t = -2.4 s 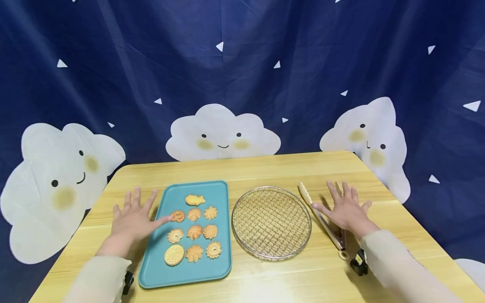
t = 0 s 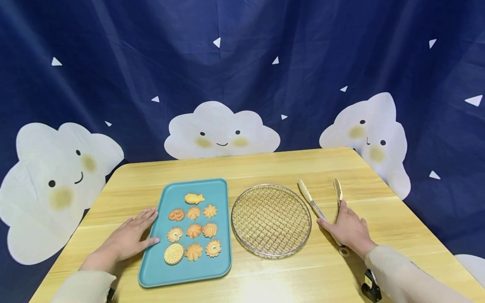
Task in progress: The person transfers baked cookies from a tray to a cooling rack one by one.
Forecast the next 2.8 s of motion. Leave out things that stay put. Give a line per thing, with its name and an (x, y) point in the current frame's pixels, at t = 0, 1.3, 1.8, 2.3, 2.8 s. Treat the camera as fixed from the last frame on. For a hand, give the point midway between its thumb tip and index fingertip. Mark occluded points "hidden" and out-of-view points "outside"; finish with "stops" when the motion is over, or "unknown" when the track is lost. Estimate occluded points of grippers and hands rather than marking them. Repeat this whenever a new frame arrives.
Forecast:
metal tongs with cream tips: (316, 209) (318, 206) (316, 202) (298, 199) (280, 203)
right hand: (332, 211) (335, 207) (327, 199) (310, 193) (291, 195)

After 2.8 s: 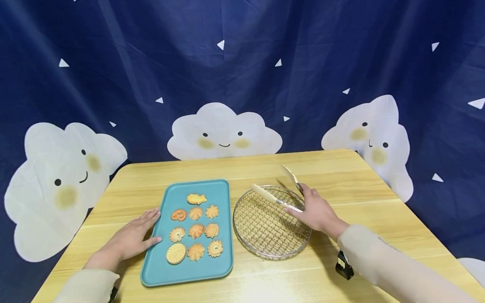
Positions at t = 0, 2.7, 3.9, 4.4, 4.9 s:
metal tongs with cream tips: (282, 204) (253, 246) (251, 243) (255, 231) (266, 219)
pale scalloped cookie with center hole: (216, 248) (216, 248) (213, 242) (218, 222) (233, 205)
right hand: (292, 196) (253, 238) (252, 236) (258, 224) (269, 215)

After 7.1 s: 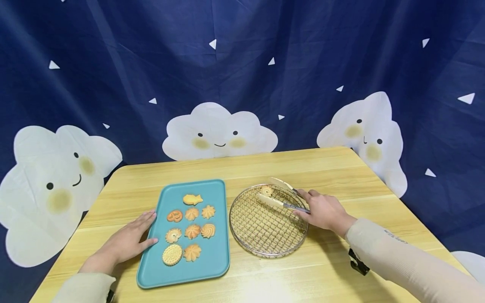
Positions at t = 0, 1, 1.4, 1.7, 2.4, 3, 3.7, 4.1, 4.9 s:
metal tongs with cream tips: (289, 206) (270, 212) (261, 216) (252, 221) (243, 232) (240, 234) (238, 233) (240, 233) (255, 224)
golden ridged swirl cookie: (208, 231) (208, 231) (208, 231) (208, 231) (208, 231) (208, 231) (208, 231) (210, 227) (222, 215)
right hand: (295, 202) (278, 202) (268, 204) (258, 209) (246, 221) (243, 226) (241, 227) (242, 227) (258, 219)

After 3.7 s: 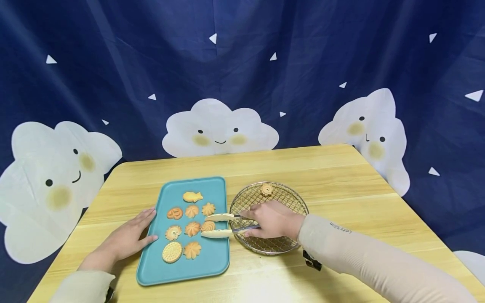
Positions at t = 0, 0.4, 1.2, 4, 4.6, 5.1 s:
metal tongs with cream tips: (238, 231) (240, 231) (255, 223) (312, 210) (308, 211) (296, 211)
golden ridged swirl cookie: (208, 226) (209, 225) (222, 213) (284, 197) stops
right hand: (241, 226) (242, 226) (258, 218) (318, 207) (316, 202) (304, 201)

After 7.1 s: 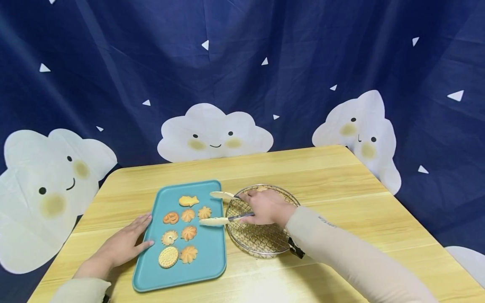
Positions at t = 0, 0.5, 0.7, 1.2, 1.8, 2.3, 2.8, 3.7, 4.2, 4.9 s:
metal tongs with cream tips: (234, 219) (230, 218) (229, 217) (229, 217) (230, 214) (237, 210) (253, 207) (274, 206) (279, 203) (274, 204)
golden flower-shaped cookie: (205, 213) (205, 213) (205, 213) (205, 211) (203, 208) (207, 200) (222, 196) (245, 194) (252, 192) (250, 196)
right hand: (237, 208) (233, 209) (231, 210) (231, 212) (231, 210) (240, 204) (255, 202) (277, 200) (283, 198) (278, 199)

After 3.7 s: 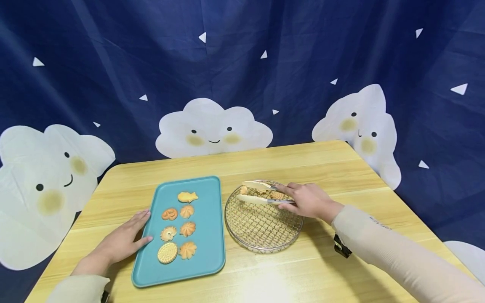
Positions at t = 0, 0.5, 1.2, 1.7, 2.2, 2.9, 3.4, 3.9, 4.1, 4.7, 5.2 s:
metal tongs with cream tips: (273, 202) (278, 199) (273, 201) (269, 202) (258, 208) (243, 221) (235, 234) (228, 244) (227, 245) (223, 246) (221, 244)
right hand: (276, 196) (282, 195) (277, 196) (274, 194) (264, 196) (250, 209) (240, 220) (230, 230) (229, 232) (223, 237) (221, 237)

